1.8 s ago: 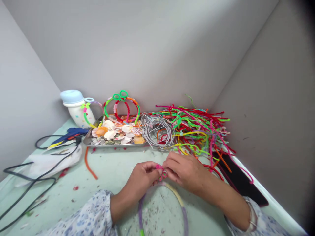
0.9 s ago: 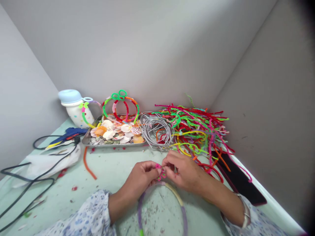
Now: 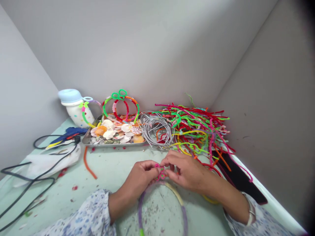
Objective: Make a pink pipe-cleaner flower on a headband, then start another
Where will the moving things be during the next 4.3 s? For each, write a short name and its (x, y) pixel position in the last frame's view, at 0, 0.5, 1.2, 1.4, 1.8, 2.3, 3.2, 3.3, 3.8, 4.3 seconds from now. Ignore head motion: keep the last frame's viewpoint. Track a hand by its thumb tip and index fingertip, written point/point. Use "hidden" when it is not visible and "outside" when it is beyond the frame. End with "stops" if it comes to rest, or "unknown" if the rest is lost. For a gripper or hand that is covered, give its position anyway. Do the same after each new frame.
right hand: (169, 170)/(162, 168) (168, 172)/(163, 173) (170, 168)/(164, 169) (168, 165)/(166, 166) (167, 170)/(164, 171) (166, 171)/(164, 174) stops

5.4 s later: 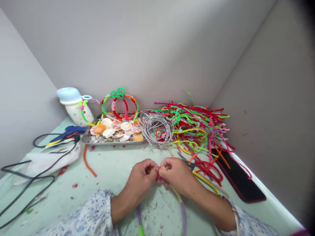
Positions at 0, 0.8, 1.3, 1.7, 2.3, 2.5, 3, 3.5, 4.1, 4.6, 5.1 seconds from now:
right hand: (161, 171)/(161, 174) (165, 160)/(164, 162) (163, 166)/(164, 172) (161, 164)/(162, 170) (162, 165)/(159, 164) (161, 166)/(160, 166) (160, 167)/(159, 168) (161, 167)/(160, 169) (162, 166)/(159, 169) (162, 165)/(158, 167) (162, 164)/(159, 165)

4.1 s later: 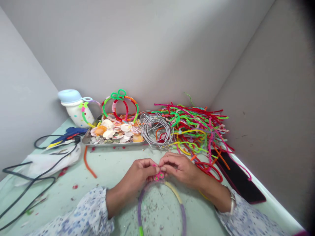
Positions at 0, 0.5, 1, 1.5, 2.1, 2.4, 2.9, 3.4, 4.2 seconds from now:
pink pipe-cleaner flower: (158, 173) (158, 174) (157, 171) (159, 170) (161, 162) (159, 160) (158, 165) stops
left hand: (162, 170)/(161, 172) (159, 169)/(159, 172) (159, 167)/(158, 172) (165, 167)/(161, 171) (161, 162)/(162, 161) (160, 163)/(162, 161) (161, 168)/(162, 168) (166, 169)/(165, 163) (162, 165)/(161, 166)
right hand: (162, 167)/(159, 170) (161, 166)/(158, 168) (161, 165)/(159, 166) (160, 163)/(163, 168) (163, 155)/(165, 162) (164, 154)/(164, 161) (159, 159)/(160, 162) (162, 157)/(163, 162) (169, 148)/(168, 153)

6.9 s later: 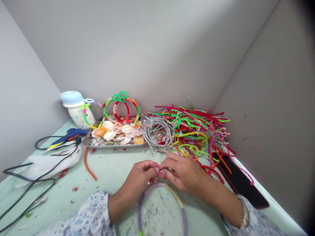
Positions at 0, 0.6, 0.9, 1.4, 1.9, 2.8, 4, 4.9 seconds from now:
right hand: (166, 171)/(161, 172) (167, 166)/(161, 165) (165, 170)/(158, 168) (166, 171)/(161, 171) (165, 169)/(163, 172) (164, 170)/(159, 169) (166, 171)/(161, 173) (165, 169)/(161, 169)

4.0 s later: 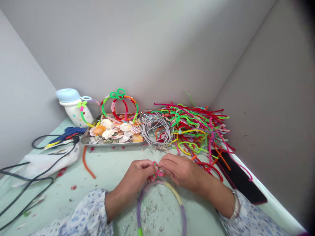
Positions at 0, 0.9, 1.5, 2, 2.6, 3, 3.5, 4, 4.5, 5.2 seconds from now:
pink pipe-cleaner flower: (157, 170) (157, 168) (159, 171) (159, 167) (159, 165) (158, 168) (160, 177) (161, 164) (160, 166) (157, 163)
left hand: (158, 170)/(157, 175) (159, 167)/(159, 174) (163, 172)/(163, 167) (160, 166)/(160, 165) (162, 167)/(162, 162) (159, 166)/(159, 166) (162, 172)/(161, 176) (163, 165)/(164, 164) (162, 168)/(162, 165) (156, 156)/(158, 163)
right hand: (164, 168)/(160, 171) (164, 166)/(160, 166) (160, 163)/(158, 167) (160, 158)/(160, 163) (160, 158)/(161, 164) (160, 156)/(159, 160) (158, 166)/(158, 169) (161, 155)/(161, 161) (159, 157)/(160, 162) (165, 150)/(164, 156)

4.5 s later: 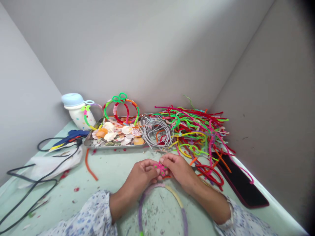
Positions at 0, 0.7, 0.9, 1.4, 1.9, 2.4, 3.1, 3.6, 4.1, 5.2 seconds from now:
pink pipe-cleaner flower: (161, 168) (158, 166) (158, 165) (159, 167) (159, 170) (160, 172) (160, 174) (161, 168) (158, 163) (156, 166)
left hand: (163, 170)/(162, 167) (156, 159)/(159, 166) (155, 157)/(159, 166) (160, 169)/(161, 167) (160, 168)/(160, 168) (162, 172)/(161, 171) (160, 175)/(160, 168) (161, 166)/(159, 163) (164, 170)/(163, 160) (161, 166)/(161, 168)
right hand: (160, 159)/(161, 165) (165, 152)/(165, 158) (161, 160)/(163, 165) (162, 167)/(162, 172) (162, 169)/(161, 173) (163, 167)/(162, 171) (162, 172)/(162, 177) (164, 163)/(163, 169) (163, 159)/(163, 165) (162, 164)/(161, 170)

